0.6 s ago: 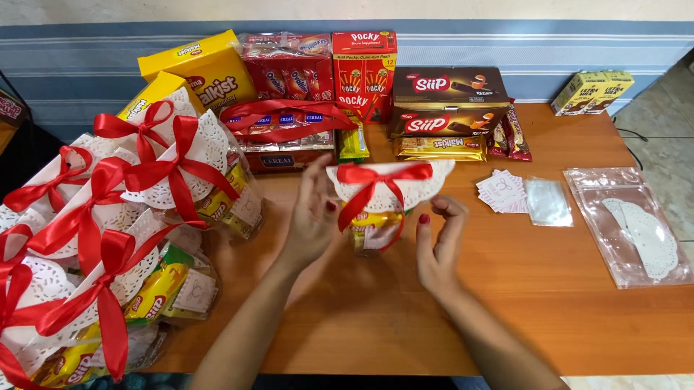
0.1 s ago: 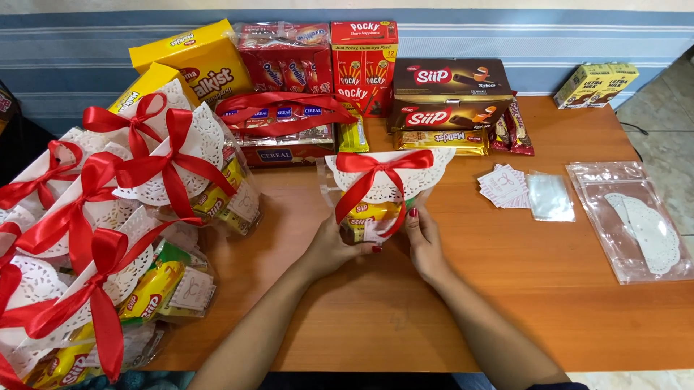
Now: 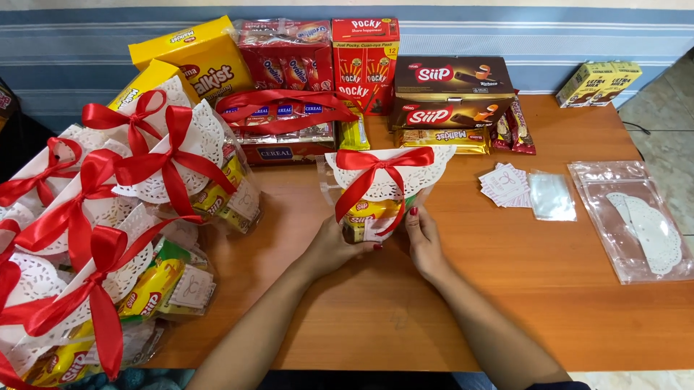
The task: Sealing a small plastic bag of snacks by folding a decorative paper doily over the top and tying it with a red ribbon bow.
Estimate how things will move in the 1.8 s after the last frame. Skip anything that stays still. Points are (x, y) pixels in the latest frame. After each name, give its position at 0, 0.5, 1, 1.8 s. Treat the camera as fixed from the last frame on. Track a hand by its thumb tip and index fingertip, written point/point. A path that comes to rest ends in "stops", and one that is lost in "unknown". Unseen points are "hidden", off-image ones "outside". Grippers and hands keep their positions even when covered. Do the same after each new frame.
snack bag with white doily and red bow: (380, 193) (372, 192) (277, 194) (195, 245)
left hand: (381, 254)/(369, 218) (372, 243)/(358, 209) (317, 241)/(296, 222) (252, 271)/(217, 257)

